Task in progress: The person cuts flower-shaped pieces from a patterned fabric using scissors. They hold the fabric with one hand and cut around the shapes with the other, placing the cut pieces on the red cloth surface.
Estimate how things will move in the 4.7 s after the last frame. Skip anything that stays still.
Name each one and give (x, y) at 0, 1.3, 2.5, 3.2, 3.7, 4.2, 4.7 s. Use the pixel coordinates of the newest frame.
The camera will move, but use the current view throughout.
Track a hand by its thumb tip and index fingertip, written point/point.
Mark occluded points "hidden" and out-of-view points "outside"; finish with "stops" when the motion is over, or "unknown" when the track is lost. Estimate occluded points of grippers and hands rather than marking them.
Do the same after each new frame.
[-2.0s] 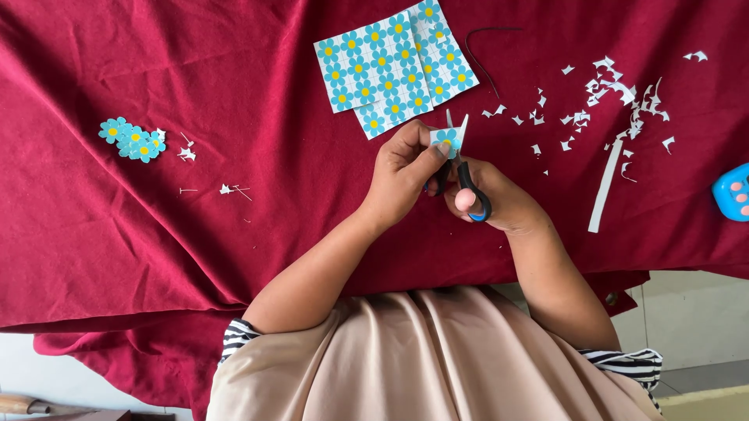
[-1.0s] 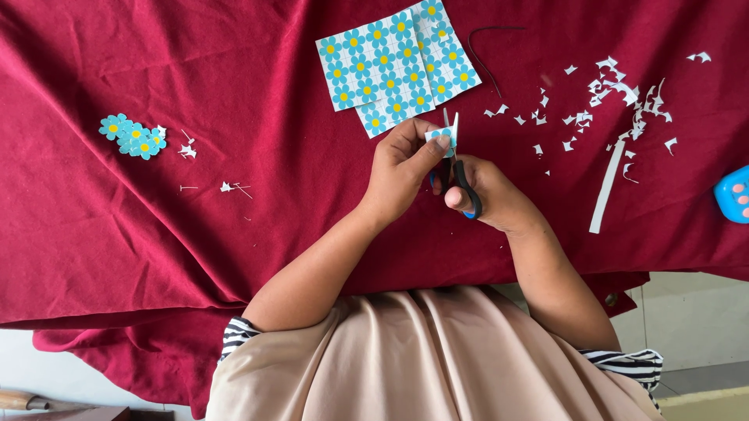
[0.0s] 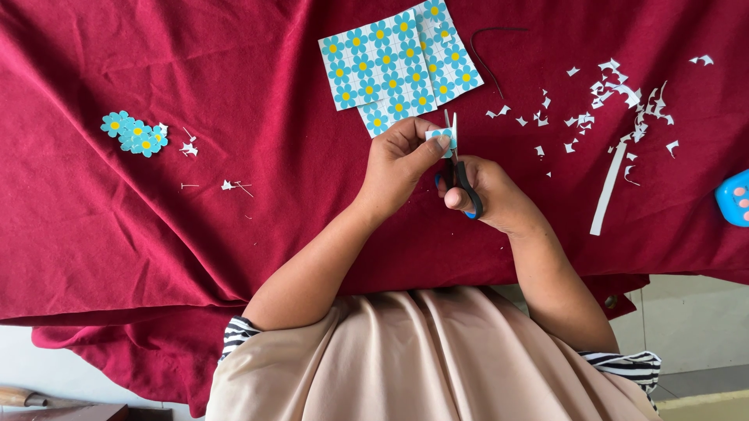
black and blue scissors: (455, 165) (451, 171) (508, 136) (521, 124) (455, 172) stops
small blue flower-print piece: (440, 140) (429, 147) (452, 158) (453, 129) (449, 130) (442, 130) (441, 131)
left hand: (447, 138)/(446, 140) (431, 150)/(432, 146) (456, 154)/(469, 133) (448, 137)/(449, 145) (439, 136)/(438, 148) (430, 136)/(427, 145) (427, 138)/(426, 144)
right hand: (433, 199)/(467, 192) (438, 208)/(452, 195) (461, 163)/(483, 137) (473, 148)/(479, 138) (435, 203)/(459, 190) (441, 204)/(464, 194) (438, 205)/(451, 192)

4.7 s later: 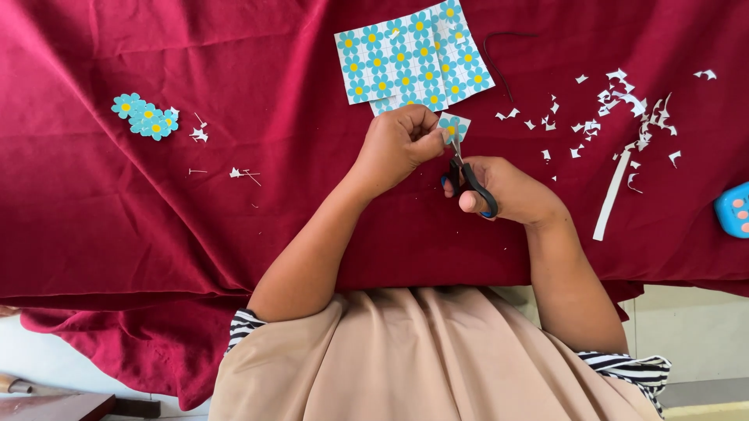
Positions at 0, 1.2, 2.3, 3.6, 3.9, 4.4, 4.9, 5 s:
black and blue scissors: (462, 167) (460, 164) (462, 162) (510, 144) (536, 115) (474, 147) (458, 162) (459, 162)
small blue flower-print piece: (453, 129) (450, 126) (452, 121) (458, 117) (462, 131) (444, 112) (450, 120) (450, 120)
left hand: (439, 135)/(437, 141) (441, 132)/(441, 140) (440, 129)/(439, 137) (452, 121)/(450, 136) (454, 138)/(453, 145) (445, 120)/(444, 131) (446, 130)/(443, 138) (447, 130)/(445, 139)
right hand: (448, 200)/(459, 189) (449, 201)/(461, 192) (442, 191)/(455, 183) (468, 164)/(488, 149) (478, 135)/(509, 112) (448, 174)/(459, 171) (444, 193)/(461, 190) (445, 192)/(458, 188)

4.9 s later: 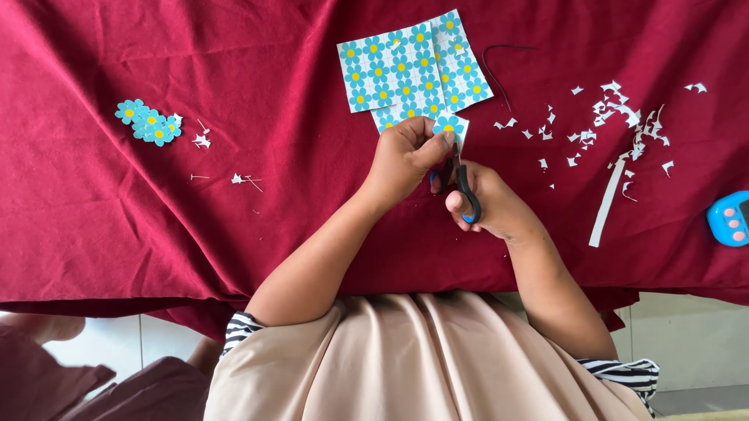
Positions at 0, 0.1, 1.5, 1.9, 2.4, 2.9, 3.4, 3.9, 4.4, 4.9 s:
right hand: (445, 200)/(462, 197) (446, 199)/(459, 195) (435, 183)/(463, 186) (433, 195)/(464, 189) (440, 205)/(461, 194) (439, 187)/(467, 192) (440, 200)/(466, 195) (456, 211)/(465, 197) (450, 206)/(467, 194) (449, 199)/(472, 197)

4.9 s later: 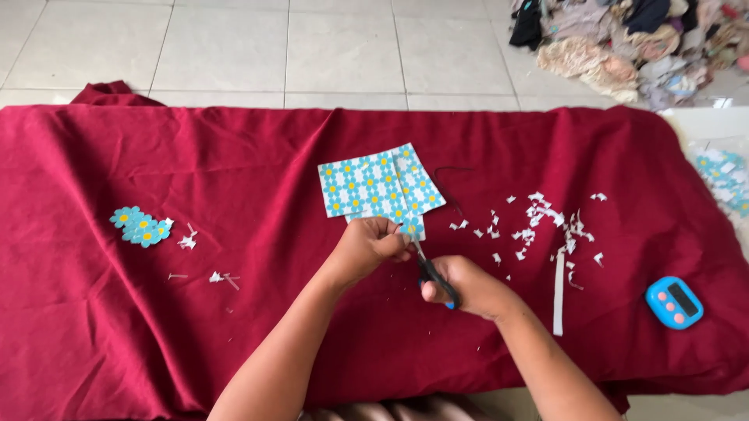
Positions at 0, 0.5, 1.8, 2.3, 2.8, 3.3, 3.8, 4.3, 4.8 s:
black and blue scissors: (426, 264) (426, 261) (466, 223) (465, 233) (467, 233) (471, 230) (435, 257) stops
small blue flower-print piece: (411, 229) (412, 224) (418, 223) (418, 230) (423, 237) (424, 236) (418, 233) (422, 238) (422, 239)
left hand: (409, 238)/(405, 243) (408, 235)/(405, 241) (418, 231)/(415, 235) (421, 233)/(420, 241) (425, 237)/(421, 244) (429, 238)/(426, 243) (421, 235)/(419, 239) (429, 245)/(423, 245) (428, 244)/(423, 244)
right hand: (414, 291)/(436, 290) (412, 285)/(437, 288) (422, 232)/(440, 221) (428, 243)/(447, 220) (432, 244)/(450, 221) (445, 232)/(466, 218) (406, 286)/(422, 261) (422, 292)/(416, 265) (430, 298)/(416, 277)

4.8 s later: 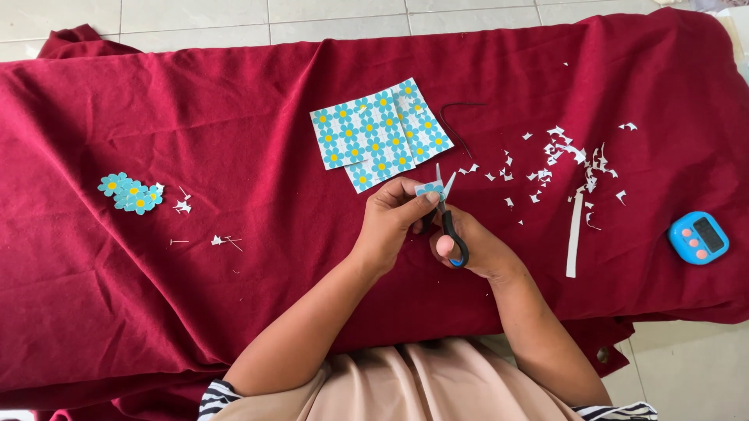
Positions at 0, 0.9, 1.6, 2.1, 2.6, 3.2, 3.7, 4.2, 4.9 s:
black and blue scissors: (444, 213) (443, 210) (443, 212) (442, 214) (443, 215) (439, 213) (435, 211) (431, 210) (430, 200)
small blue flower-print piece: (429, 191) (429, 189) (425, 188) (427, 191) (426, 191) (423, 189) (422, 186) (421, 185) (414, 175)
left hand: (437, 197)/(431, 196) (435, 193)/(429, 196) (433, 192)/(425, 196) (434, 196)/(428, 198) (434, 198)/(428, 198) (425, 194)/(420, 195) (426, 192)/(422, 194) (432, 192)/(430, 200) (422, 184)/(419, 190)
right hand: (439, 254)/(425, 230) (429, 231)/(438, 233) (431, 241)/(450, 236) (426, 242)/(447, 236) (430, 245)/(446, 233) (423, 241)/(445, 239) (418, 236)/(441, 237) (408, 231)/(431, 230) (423, 222)/(427, 224)

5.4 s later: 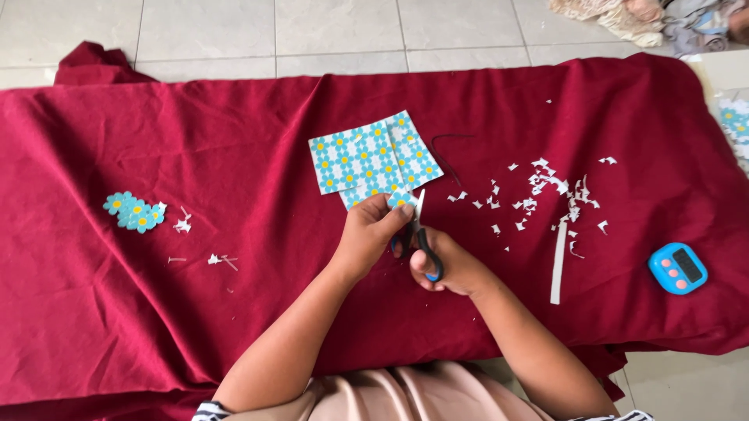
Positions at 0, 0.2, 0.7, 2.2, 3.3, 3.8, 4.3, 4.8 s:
left hand: (410, 209)/(407, 218) (412, 210)/(406, 222) (412, 212)/(407, 222) (407, 215)/(400, 220) (403, 220)/(395, 226) (405, 218)/(399, 222) (403, 222)/(398, 227) (400, 227)/(396, 229)
right hand: (413, 255)/(410, 250) (417, 258)/(407, 248) (406, 255)/(408, 246) (397, 254)/(423, 252) (402, 264)/(423, 258) (403, 260)/(426, 255) (409, 270)/(425, 260) (410, 278)/(428, 265)

